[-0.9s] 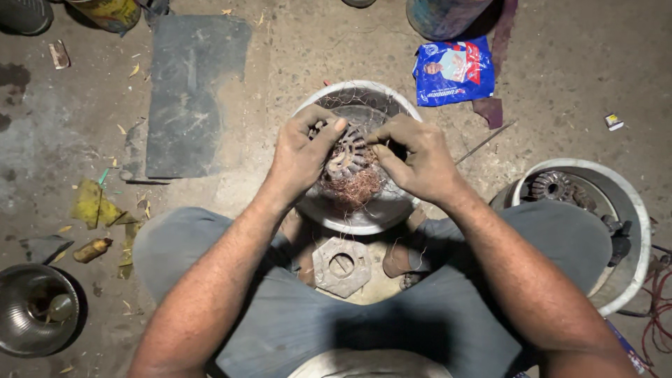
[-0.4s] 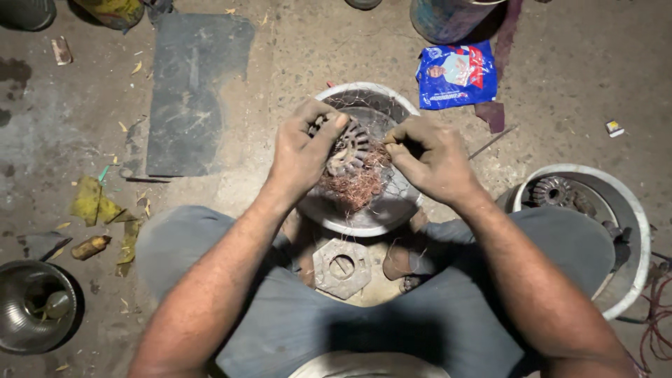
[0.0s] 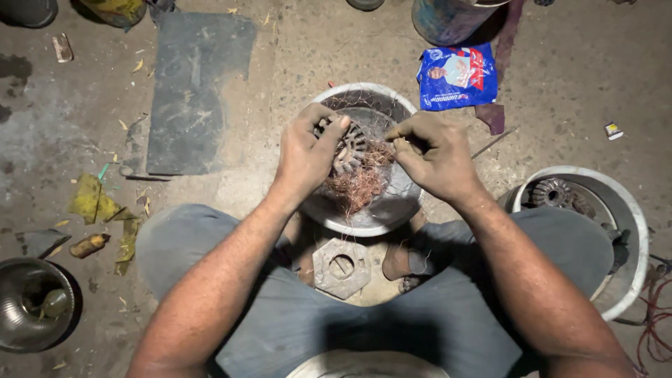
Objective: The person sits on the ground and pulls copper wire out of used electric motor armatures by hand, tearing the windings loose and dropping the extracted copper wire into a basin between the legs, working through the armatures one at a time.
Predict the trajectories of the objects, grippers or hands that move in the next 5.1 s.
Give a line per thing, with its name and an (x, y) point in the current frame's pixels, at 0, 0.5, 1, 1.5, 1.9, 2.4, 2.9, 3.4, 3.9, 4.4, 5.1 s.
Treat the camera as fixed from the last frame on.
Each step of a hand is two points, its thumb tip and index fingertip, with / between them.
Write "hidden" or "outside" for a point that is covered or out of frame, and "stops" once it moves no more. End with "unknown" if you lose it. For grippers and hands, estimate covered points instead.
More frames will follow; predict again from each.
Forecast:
slotted metal motor armature: (342, 145) (353, 155) (356, 159) (353, 159) (358, 164) (352, 159) (348, 152) stops
thin copper wire strand: (388, 143) (380, 145) (389, 139) (390, 136) (386, 140) (391, 136) (382, 145) (395, 135) (375, 148) (385, 142) (377, 147)
left hand: (348, 123)/(342, 125) (357, 132)/(355, 133) (358, 131)/(355, 131) (359, 136)/(354, 137) (363, 139)/(359, 141) (356, 136)/(353, 137) (355, 133)/(348, 134) stops
right hand: (401, 142)/(396, 135) (391, 150)/(385, 131) (398, 140)/(399, 134) (395, 141)/(391, 127) (393, 144)/(392, 137) (399, 136)/(397, 123) (392, 144)/(390, 138) (404, 135)/(404, 129) (382, 154)/(378, 142) (395, 145)/(397, 139) (380, 156)/(372, 128)

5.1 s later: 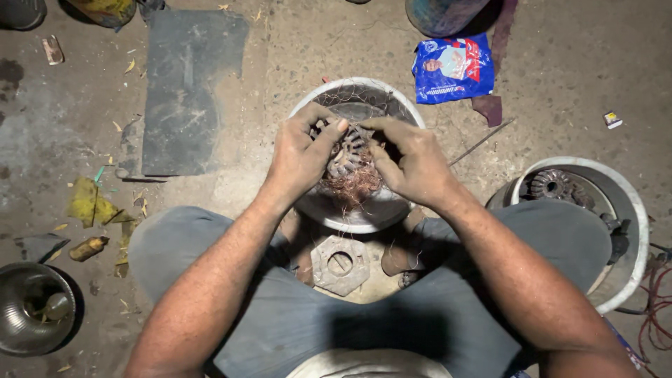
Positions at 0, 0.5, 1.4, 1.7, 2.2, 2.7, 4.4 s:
slotted metal motor armature: (341, 148) (345, 150) (340, 147) (348, 160) (341, 156) (336, 149) (346, 124)
thin copper wire strand: (370, 141) (371, 146) (371, 142) (383, 132) (389, 128) (369, 148) (378, 140)
left hand: (343, 124)/(338, 126) (350, 131)/(341, 128) (343, 121)/(340, 126) (351, 130)/(347, 130) (346, 130)/(342, 133) (338, 122)/(338, 126) (339, 98)/(345, 95)
right hand: (373, 150)/(364, 121) (379, 149)/(377, 139) (379, 146)/(375, 134) (387, 137)/(390, 132) (396, 130)/(396, 120) (377, 151)/(368, 139) (384, 146)/(389, 144)

